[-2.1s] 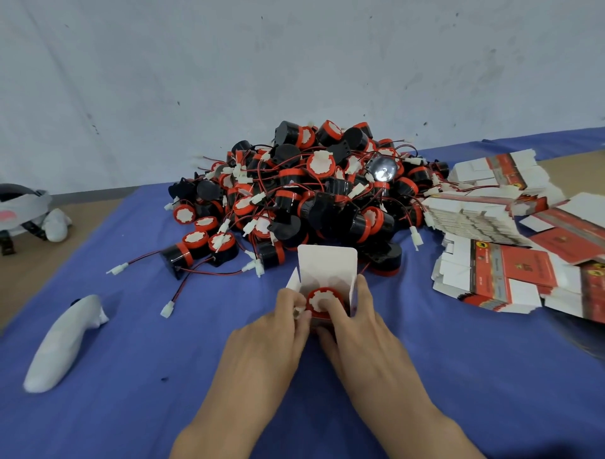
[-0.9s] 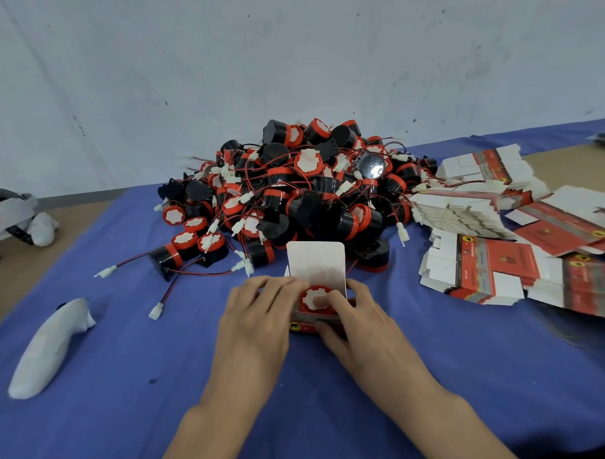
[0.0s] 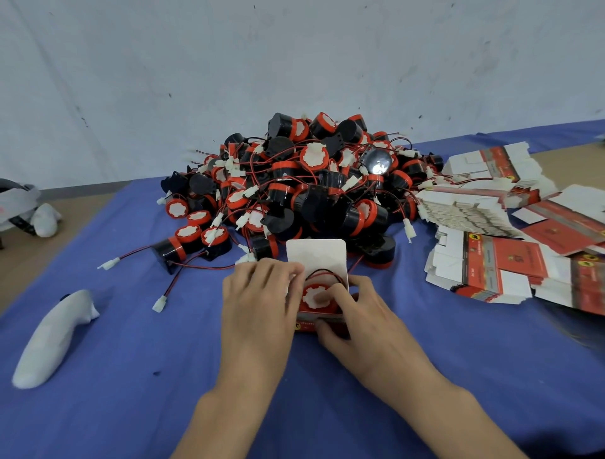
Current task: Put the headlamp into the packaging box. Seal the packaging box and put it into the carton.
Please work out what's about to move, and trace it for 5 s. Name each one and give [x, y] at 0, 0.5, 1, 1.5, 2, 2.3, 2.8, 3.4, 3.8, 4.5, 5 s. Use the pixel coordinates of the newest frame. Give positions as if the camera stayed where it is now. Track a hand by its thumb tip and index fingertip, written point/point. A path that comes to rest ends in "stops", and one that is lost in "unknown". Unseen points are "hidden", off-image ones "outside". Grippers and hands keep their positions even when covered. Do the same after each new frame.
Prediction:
red and white packaging box: [318, 288] [318, 287] [318, 288] [318, 289] [315, 289] [312, 293] [315, 298] [318, 312] [316, 313] [318, 316] [319, 317]
left hand: [300, 278]/[299, 273] [284, 312]/[292, 300] [288, 321]/[299, 272] [286, 319]/[284, 319] [288, 301]/[284, 273] [278, 294]/[290, 282] [289, 282]/[290, 276] [293, 300]/[309, 292] [282, 295]/[311, 298] [303, 312]/[311, 288] [305, 315]/[317, 291]
right hand: [313, 322]/[316, 296] [313, 317]/[319, 271] [305, 316]/[319, 281] [309, 316]/[331, 296] [304, 314]/[323, 286] [323, 303]/[337, 244] [342, 279]/[331, 267] [333, 291]/[325, 289] [339, 293]/[322, 289] [331, 308]/[323, 304] [330, 311]/[321, 301]

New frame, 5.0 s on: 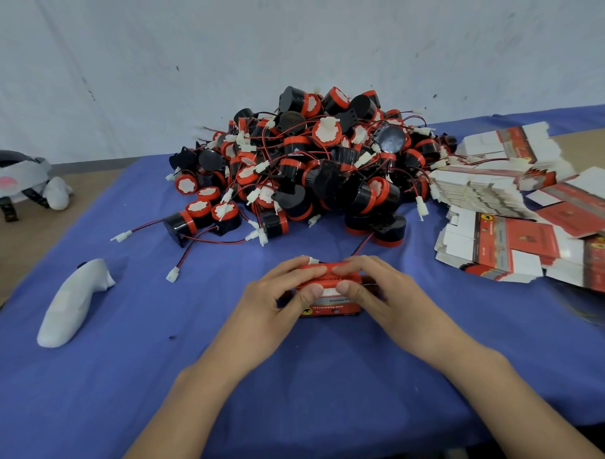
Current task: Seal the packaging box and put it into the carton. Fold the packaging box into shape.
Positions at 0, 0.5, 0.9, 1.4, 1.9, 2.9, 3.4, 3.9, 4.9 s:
red and white packaging box: [330, 289] [328, 288] [328, 288] [323, 242] [336, 256] hidden hidden hidden hidden
left hand: [317, 286]/[329, 264] [319, 303]/[334, 285] [323, 298]/[328, 279] [304, 216]/[318, 227] [306, 221]/[327, 242] unknown
right hand: [342, 282]/[332, 273] [346, 310]/[328, 288] [343, 299]/[333, 289] [331, 215]/[325, 225] [366, 227]/[339, 242] unknown

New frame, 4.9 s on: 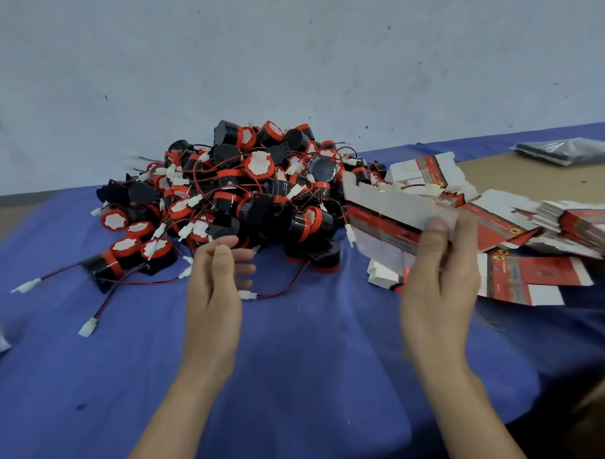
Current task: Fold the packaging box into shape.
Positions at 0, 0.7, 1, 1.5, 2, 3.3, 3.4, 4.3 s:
red and white packaging box: [402, 225] [294, 290] [285, 289] [279, 307] [300, 288] [295, 277] [297, 281] [289, 286]
left hand: [217, 247]/[238, 239] [309, 303]/[299, 280] [307, 297]/[284, 252] [258, 266]/[246, 232] [224, 247]/[251, 224] [287, 282]/[280, 235] [276, 281]/[268, 238] [277, 291]/[288, 252]
right hand: [440, 221]/[417, 221] [302, 254]/[304, 232] [289, 261]/[295, 241] [286, 267]/[259, 259] [324, 246]/[288, 247] [302, 257]/[307, 219] [301, 255]/[306, 219] [305, 267]/[286, 251]

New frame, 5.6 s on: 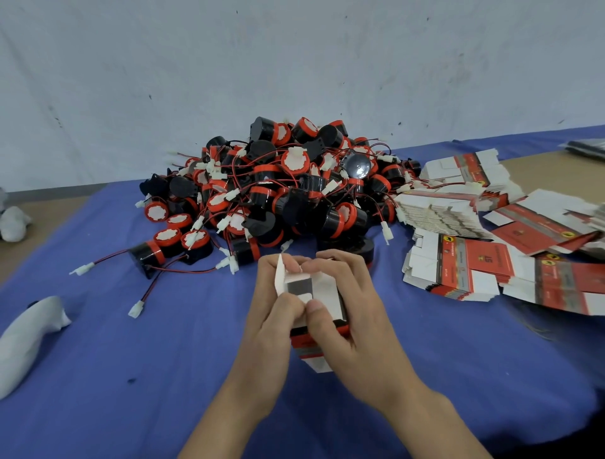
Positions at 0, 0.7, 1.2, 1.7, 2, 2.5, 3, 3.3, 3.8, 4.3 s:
red and white packaging box: [315, 308] [333, 295] [328, 296] [325, 297] [325, 295] [330, 279] [316, 278] [314, 279] [315, 280] [309, 291]
left hand: [304, 307]/[311, 279] [311, 258]/[347, 267] [332, 283]/[337, 267] [330, 285]/[333, 270] [327, 282]/[329, 261] [300, 263]/[331, 260] [298, 259]/[321, 249] [295, 263]/[321, 252] [306, 263]/[327, 251] [306, 269]/[327, 257]
right hand: [310, 295]/[296, 262] [338, 293]/[327, 263] [335, 280]/[330, 234] [311, 301]/[317, 242] [313, 297]/[322, 241] [340, 279]/[347, 224] [351, 271]/[334, 236] [352, 273]/[334, 238] [334, 268]/[311, 259] [329, 274]/[305, 271]

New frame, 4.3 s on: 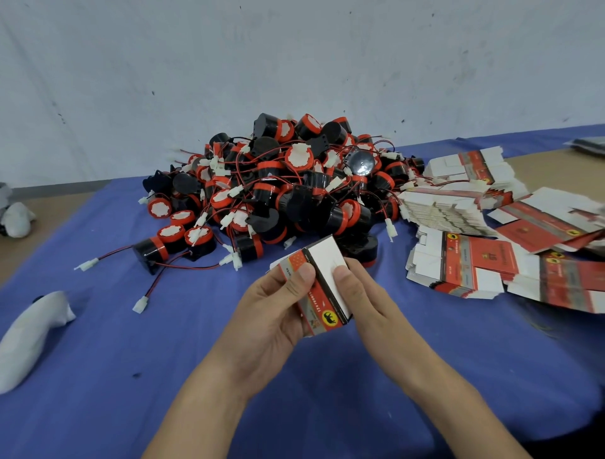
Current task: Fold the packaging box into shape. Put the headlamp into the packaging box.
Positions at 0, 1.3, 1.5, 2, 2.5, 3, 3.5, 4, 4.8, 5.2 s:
red and white packaging box: [314, 287] [333, 280] [368, 263] [430, 229] [392, 240] [302, 277] [290, 249] stops
black and red headlamp: [361, 251] [361, 251] [361, 251] [361, 251] [300, 277] [196, 287] [250, 305] [285, 289] [303, 271] [300, 272]
left hand: [312, 264]/[333, 253] [329, 291]/[341, 273] [299, 274]/[315, 259] [330, 290]/[334, 280] [260, 289]/[249, 293] [173, 272]/[180, 287] [268, 282]/[268, 281] [284, 269]/[289, 266] [288, 271]/[307, 258] [317, 279]/[315, 248]
right hand: [334, 269]/[310, 267] [368, 260]/[346, 255] [412, 242]/[386, 235] [481, 225]/[470, 215] [436, 234]/[428, 217] [327, 283]/[348, 239] [275, 315]/[293, 251] [295, 308]/[300, 267] [334, 268]/[329, 246] [332, 281]/[343, 227]

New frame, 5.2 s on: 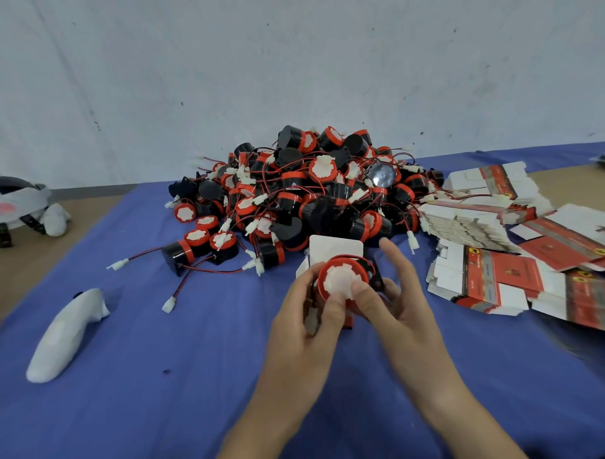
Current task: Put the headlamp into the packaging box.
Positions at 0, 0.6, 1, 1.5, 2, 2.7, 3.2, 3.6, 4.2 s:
red and white packaging box: [333, 250] [333, 250] [333, 250] [333, 250] [334, 288] [314, 283] [314, 283] [319, 282] [319, 292]
black and red headlamp: [345, 281] [369, 281] [361, 281] [312, 272] [313, 273] [317, 291] [319, 296] [319, 296] [319, 302]
left hand: [346, 288]/[344, 259] [340, 289]/[350, 277] [342, 286]/[345, 270] [293, 275]/[295, 268] [294, 276]/[295, 272] [309, 290]/[309, 282] [310, 292]/[301, 297] [289, 305]/[293, 298] [305, 309]/[309, 293]
right hand: [361, 290]/[370, 239] [377, 278]/[364, 256] [362, 284]/[362, 255] [399, 269]/[404, 240] [331, 315]/[354, 254] [323, 320]/[336, 278] [322, 326]/[339, 262] [324, 326]/[308, 293] [321, 322]/[315, 295]

